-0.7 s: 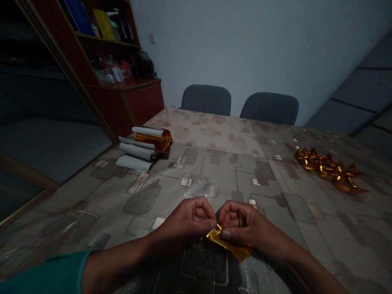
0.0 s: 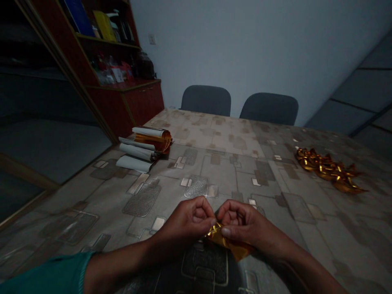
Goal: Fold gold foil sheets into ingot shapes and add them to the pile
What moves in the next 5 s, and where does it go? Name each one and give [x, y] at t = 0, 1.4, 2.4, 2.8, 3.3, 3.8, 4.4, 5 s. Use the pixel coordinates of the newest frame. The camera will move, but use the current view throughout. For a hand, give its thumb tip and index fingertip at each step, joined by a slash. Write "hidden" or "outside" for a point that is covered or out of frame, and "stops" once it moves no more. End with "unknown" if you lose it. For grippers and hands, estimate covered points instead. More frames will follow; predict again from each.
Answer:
gold foil sheet: [227, 242] [224, 237] [226, 238] [223, 238] [223, 237] [232, 240] [232, 244] [221, 206]
left hand: [221, 222]/[211, 221] [219, 223]/[212, 219] [221, 220]/[212, 219] [221, 220]/[211, 219] [219, 226]/[210, 222] [217, 225]/[231, 221] [216, 227]/[225, 234] [213, 204]/[206, 202]
right hand: [220, 234]/[220, 224] [217, 230]/[223, 230] [216, 228]/[223, 231] [216, 230]/[220, 230] [216, 231]/[219, 231] [227, 233]/[232, 230] [224, 236]/[223, 236] [222, 224]/[214, 213]

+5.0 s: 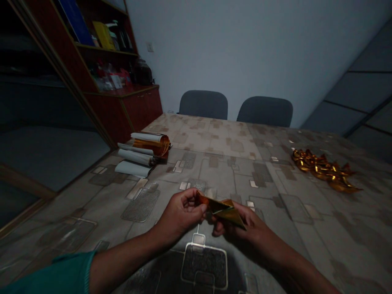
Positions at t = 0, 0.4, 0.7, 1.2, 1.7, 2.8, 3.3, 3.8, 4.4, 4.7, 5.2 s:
gold foil sheet: [219, 209] [217, 211] [219, 211] [217, 207] [214, 211] [212, 214] [212, 212] [213, 213] [215, 214] [215, 215] [213, 210]
left hand: [211, 207]/[204, 205] [208, 214]/[210, 216] [216, 214]/[208, 211] [212, 206]/[202, 202] [214, 212]/[206, 210] [216, 224]/[210, 218] [216, 216]/[206, 214] [215, 221]/[208, 218] [214, 219]/[210, 217] [215, 218]/[212, 215] [215, 219]/[210, 213]
right hand: [221, 227]/[213, 216] [218, 214]/[221, 219] [218, 215]/[227, 225] [231, 207]/[222, 190] [226, 222]/[216, 223] [219, 219]/[224, 230] [219, 219]/[222, 225] [217, 221]/[221, 216] [217, 225]/[218, 215] [217, 221]/[218, 220] [221, 220]/[220, 219]

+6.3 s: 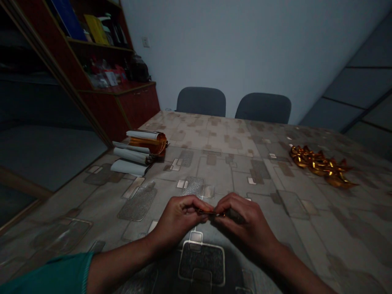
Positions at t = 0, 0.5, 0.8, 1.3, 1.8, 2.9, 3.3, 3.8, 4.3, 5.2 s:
gold foil sheet: [211, 213] [211, 211] [209, 207] [212, 203] [213, 202] [211, 206] [209, 207] [211, 213] [213, 217] [215, 222]
left hand: [211, 217]/[209, 214] [212, 215]/[209, 210] [212, 211]/[208, 209] [213, 207]/[208, 201] [214, 204]/[206, 202] [211, 201]/[210, 198] [209, 199]/[214, 201] [212, 207]/[215, 206] [210, 204]/[215, 207] [214, 215]/[224, 221]
right hand: [215, 218]/[216, 215] [216, 216]/[216, 212] [215, 214]/[215, 217] [219, 210]/[217, 209] [221, 208]/[219, 208] [209, 216]/[212, 218] [223, 205]/[220, 203] [218, 206]/[217, 218] [218, 213]/[212, 218] [220, 217]/[213, 220]

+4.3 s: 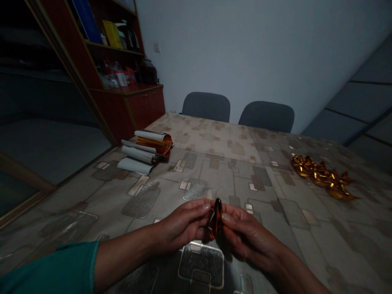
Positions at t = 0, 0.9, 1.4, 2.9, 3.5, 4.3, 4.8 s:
left hand: [212, 206]/[217, 210] [216, 217]/[226, 224] [217, 220]/[224, 222] [216, 217]/[212, 211] [216, 216]/[209, 212] [216, 210]/[210, 210] [216, 211]/[210, 209]

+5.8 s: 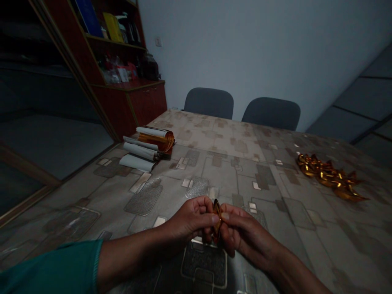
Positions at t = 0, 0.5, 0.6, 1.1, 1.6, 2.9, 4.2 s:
gold foil sheet: [217, 220] [221, 220] [221, 221] [218, 222] [218, 220] [216, 222] [222, 211]
left hand: [222, 216]/[212, 215] [218, 216]/[216, 211] [218, 217]/[215, 210] [221, 226]/[208, 214] [218, 212]/[214, 206] [222, 212]/[216, 207] [221, 213]/[220, 208]
right hand: [221, 214]/[217, 221] [224, 215]/[213, 216] [223, 216]/[212, 218] [221, 219]/[214, 224] [220, 219]/[208, 219] [219, 219]/[213, 224] [230, 204]/[224, 207]

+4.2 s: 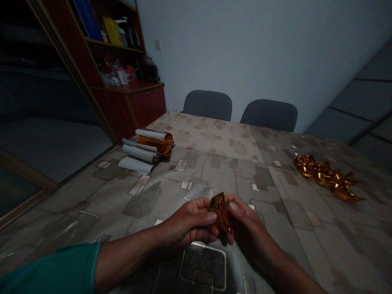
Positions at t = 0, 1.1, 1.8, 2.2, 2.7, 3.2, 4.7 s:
gold foil sheet: [221, 213] [218, 204] [218, 205] [216, 203] stops
left hand: [219, 215]/[218, 210] [219, 206]/[214, 213] [221, 210]/[216, 213] [217, 206]/[207, 210] [220, 211]/[214, 201] [217, 205]/[212, 195] [221, 213]/[212, 201]
right hand: [229, 205]/[222, 209] [223, 214]/[227, 221] [224, 213]/[230, 225] [225, 212]/[227, 218] [224, 213]/[226, 216] [223, 211]/[224, 215] [222, 216]/[224, 225]

